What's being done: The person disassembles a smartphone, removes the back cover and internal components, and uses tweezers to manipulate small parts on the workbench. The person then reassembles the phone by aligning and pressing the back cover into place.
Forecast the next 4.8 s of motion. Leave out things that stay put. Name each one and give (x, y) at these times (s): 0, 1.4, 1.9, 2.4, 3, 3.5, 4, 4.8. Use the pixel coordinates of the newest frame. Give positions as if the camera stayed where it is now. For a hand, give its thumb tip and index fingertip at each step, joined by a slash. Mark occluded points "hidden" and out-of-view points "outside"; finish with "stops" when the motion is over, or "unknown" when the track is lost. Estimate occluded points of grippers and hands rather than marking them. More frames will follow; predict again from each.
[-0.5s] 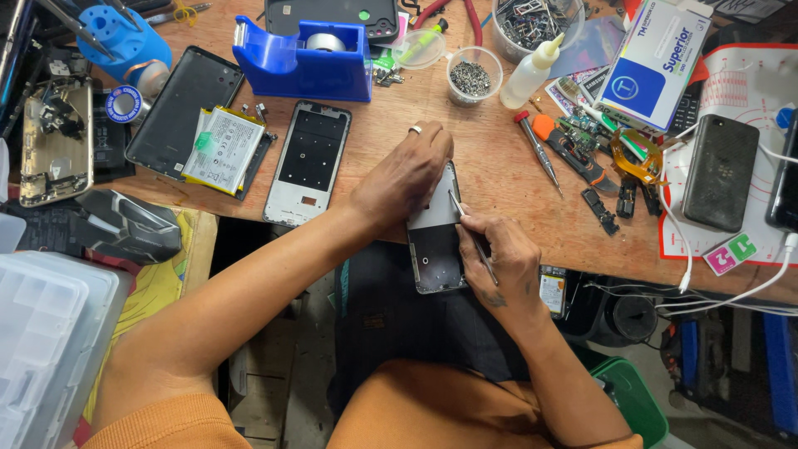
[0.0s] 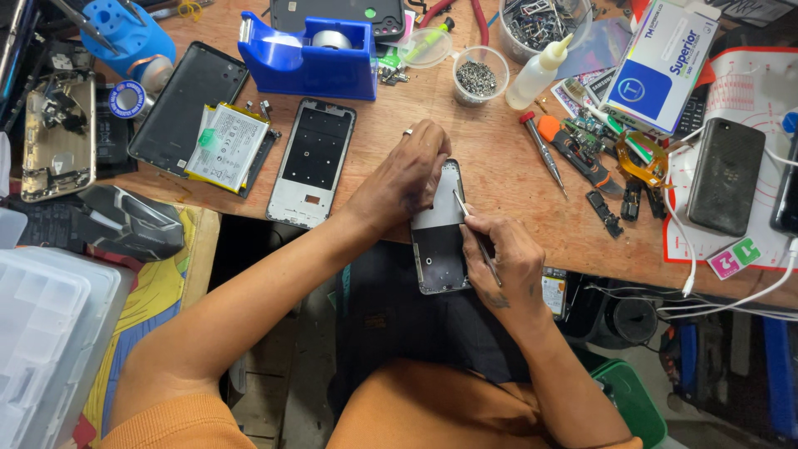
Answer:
silver and black phone mid-frame: (439, 229) (439, 229) (439, 229) (403, 227) (402, 220) (413, 222) (427, 234) (440, 244)
metal tweezers: (479, 241) (635, 280) (585, 252) (453, 227) (477, 255) (513, 247) (493, 254) (480, 260)
left hand: (442, 159)/(442, 150) (536, 201)/(508, 203) (538, 315)/(521, 286) (424, 277)/(433, 273) (444, 237)/(397, 165) (430, 231)/(418, 173) (438, 238)/(430, 192) (448, 244)/(439, 203)
right hand: (466, 227)/(472, 218) (624, 265)/(621, 263) (569, 242)/(570, 221) (446, 233)/(440, 209) (453, 230)/(463, 213) (478, 230)/(492, 226) (464, 235)/(481, 238) (453, 240)/(471, 242)

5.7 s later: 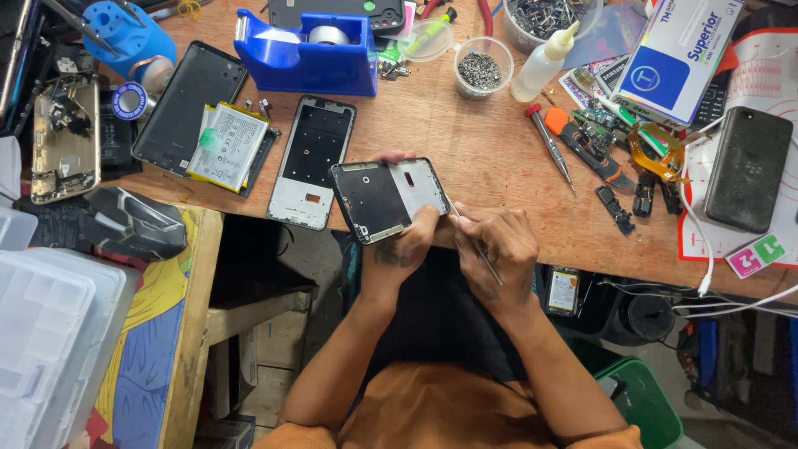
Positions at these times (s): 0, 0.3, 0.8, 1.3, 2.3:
left hand: (423, 210)/(403, 163) (430, 207)/(415, 168) (430, 202)/(429, 198) (422, 207)/(416, 169) (421, 210)/(399, 162)

